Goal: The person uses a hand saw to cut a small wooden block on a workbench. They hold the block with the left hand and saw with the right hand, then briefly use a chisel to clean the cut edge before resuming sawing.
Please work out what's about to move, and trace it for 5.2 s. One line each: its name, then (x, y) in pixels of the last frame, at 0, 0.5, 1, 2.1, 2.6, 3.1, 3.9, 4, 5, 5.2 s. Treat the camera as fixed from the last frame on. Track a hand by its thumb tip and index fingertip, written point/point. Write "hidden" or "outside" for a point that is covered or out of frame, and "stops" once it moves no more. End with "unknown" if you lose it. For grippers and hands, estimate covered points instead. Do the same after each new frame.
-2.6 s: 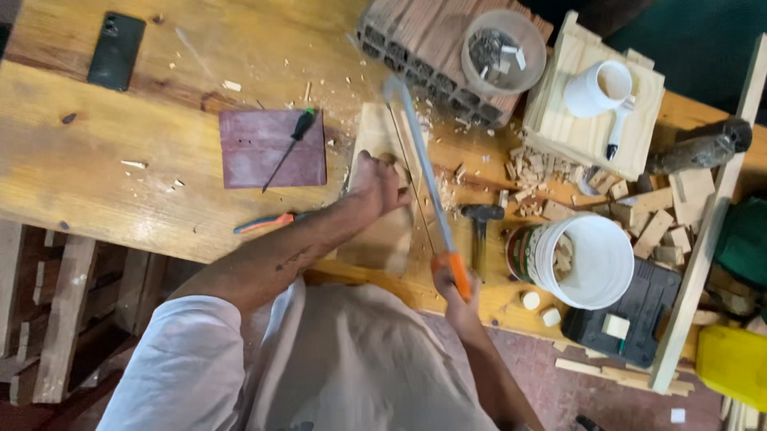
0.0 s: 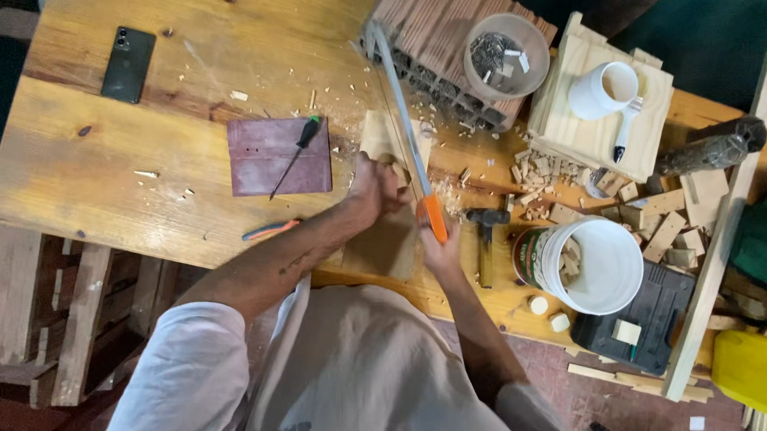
hacksaw with orange handle: (407, 134) (417, 169) (393, 179) (464, 248) (453, 227) (446, 217) (445, 210) stops
small wooden block: (397, 175) (391, 154) (389, 162) (405, 217) (390, 210) (390, 207) stops
screwdriver with black and green handle: (297, 152) (297, 152) (297, 152) (297, 152) (297, 152) (307, 128) (399, 216) (402, 227) (440, 212) (438, 196)
left hand: (395, 194)/(382, 189) (390, 179)/(370, 172) (399, 184)/(373, 169) (407, 229)/(385, 233) (394, 210)/(369, 204) (306, 137)/(307, 128) (417, 242)/(409, 241) (425, 264)/(421, 265) (402, 220)/(392, 193) (402, 220)/(391, 190)
right hand: (420, 229)/(422, 232) (441, 251)/(450, 255) (402, 275)/(414, 269) (449, 314)/(458, 323) (419, 295)/(438, 284) (421, 293)/(430, 275) (456, 241)/(442, 223) (445, 249)/(428, 240) (458, 218)/(452, 222) (453, 203)/(457, 217)

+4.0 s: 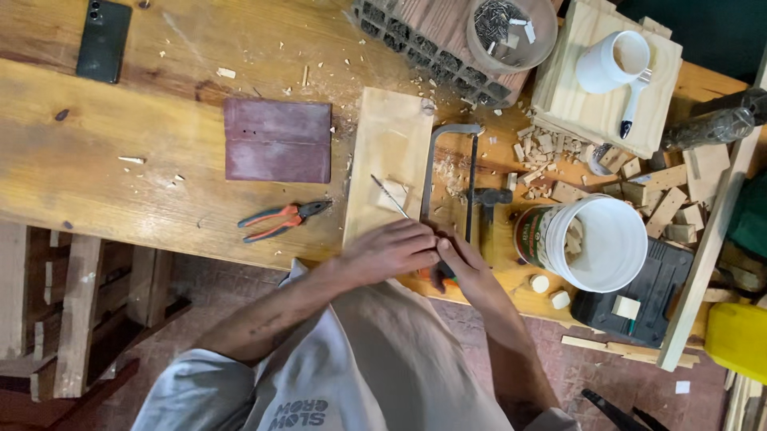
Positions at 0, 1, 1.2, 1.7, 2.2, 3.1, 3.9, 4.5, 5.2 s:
small wooden block: (392, 195) (397, 192) (397, 190) (395, 191) (395, 191) (398, 197) (394, 196) (402, 200) (405, 207)
screwdriver with black and green handle: (407, 215) (446, 199) (444, 182) (441, 182) (438, 178) (429, 210) (453, 218) (438, 208) (433, 198)
left hand: (433, 253)/(428, 255) (407, 208)/(397, 180) (407, 208)/(396, 178) (406, 205)/(394, 175) (406, 204)/(394, 176) (407, 212)/(396, 184) (386, 214)/(403, 178) (395, 226)/(397, 218) (398, 223)/(395, 229)
right hand: (452, 237)/(434, 227) (466, 206)/(459, 210) (461, 191)/(465, 205) (458, 186)/(466, 201) (457, 179)/(470, 199) (438, 249)/(430, 217) (461, 245)/(461, 227) (456, 228)/(444, 220) (455, 219)/(452, 220)

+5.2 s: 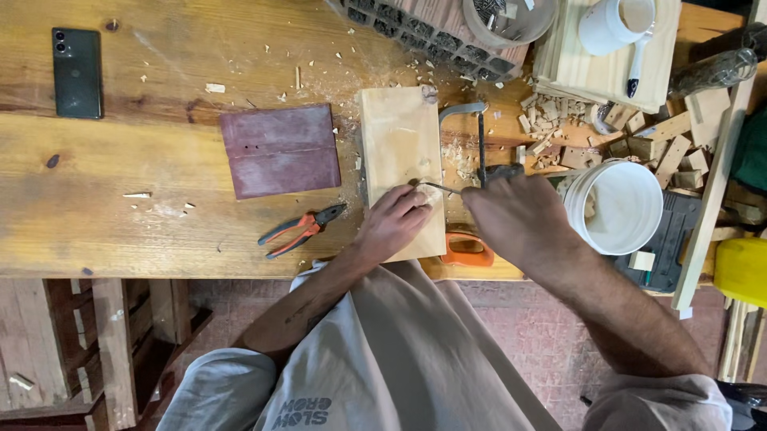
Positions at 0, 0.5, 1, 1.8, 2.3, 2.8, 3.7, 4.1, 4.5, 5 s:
hacksaw with orange handle: (463, 177) (463, 177) (463, 177) (463, 177) (463, 177) (463, 177) (463, 177) (463, 177) (472, 191) (516, 198)
small wooden block: (421, 195) (426, 196) (420, 193) (428, 204) (435, 219) (412, 196) (412, 196) (414, 198) (432, 206) (416, 187)
screwdriver with black and green handle: (460, 193) (450, 184) (445, 210) (507, 211) (485, 211) (479, 187) (290, 152) (312, 155) stops
left hand: (416, 213)/(414, 219) (421, 222)/(420, 225) (432, 213)/(426, 208) (438, 224)/(439, 193) (443, 235)/(445, 206) (446, 236)/(448, 221) (297, 179)/(280, 172) (426, 221)/(417, 180) (442, 224)/(439, 192) (429, 205)/(420, 173)
right hand: (487, 211)/(482, 211) (470, 185)/(480, 201) (471, 244)/(456, 221) (503, 224)/(509, 213) (484, 225)/(488, 220) (463, 215)/(472, 207) (435, 147)/(436, 148) (475, 197)/(474, 199) (456, 267)/(454, 251) (499, 257)/(502, 269)

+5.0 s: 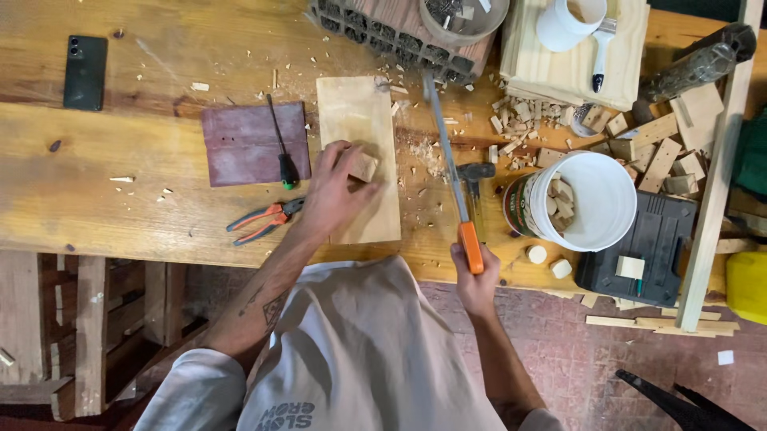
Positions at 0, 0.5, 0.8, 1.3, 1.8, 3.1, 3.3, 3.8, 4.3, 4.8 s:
hacksaw with orange handle: (453, 174) (385, 152) (386, 153) (383, 151) (384, 152) (426, 134) (436, 143) (409, 150) (425, 143) (424, 142)
small wooden block: (363, 168) (361, 151) (361, 141) (357, 136) (359, 142) (367, 144) (313, 135) (309, 174) (316, 183) (340, 176)
left hand: (374, 185)/(362, 152) (376, 167)/(365, 156) (379, 156)/(369, 144) (374, 150)/(369, 144) (374, 154)/(351, 135) (374, 162)/(345, 147) (330, 148)/(318, 168) (308, 180)/(320, 186) (325, 188)/(318, 204) (354, 184)/(328, 186)
right hand: (453, 245)/(455, 258) (412, 229)/(421, 240) (418, 228)/(426, 237) (415, 222)/(434, 239) (406, 232)/(424, 248) (428, 243)/(435, 250) (431, 226)/(430, 239) (400, 223)/(405, 222) (406, 209)/(408, 208) (412, 207)/(410, 203)

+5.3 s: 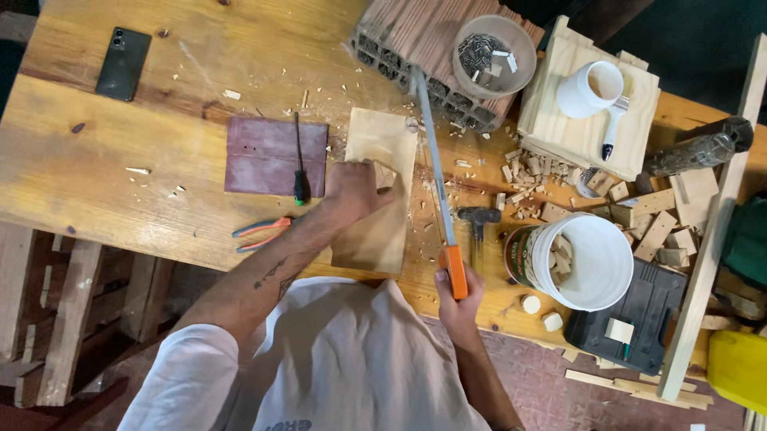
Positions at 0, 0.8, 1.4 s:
hacksaw with orange handle: (439, 182) (407, 188) (405, 189)
right hand: (436, 268)/(439, 278) (420, 268)/(427, 283) (411, 276)/(420, 290)

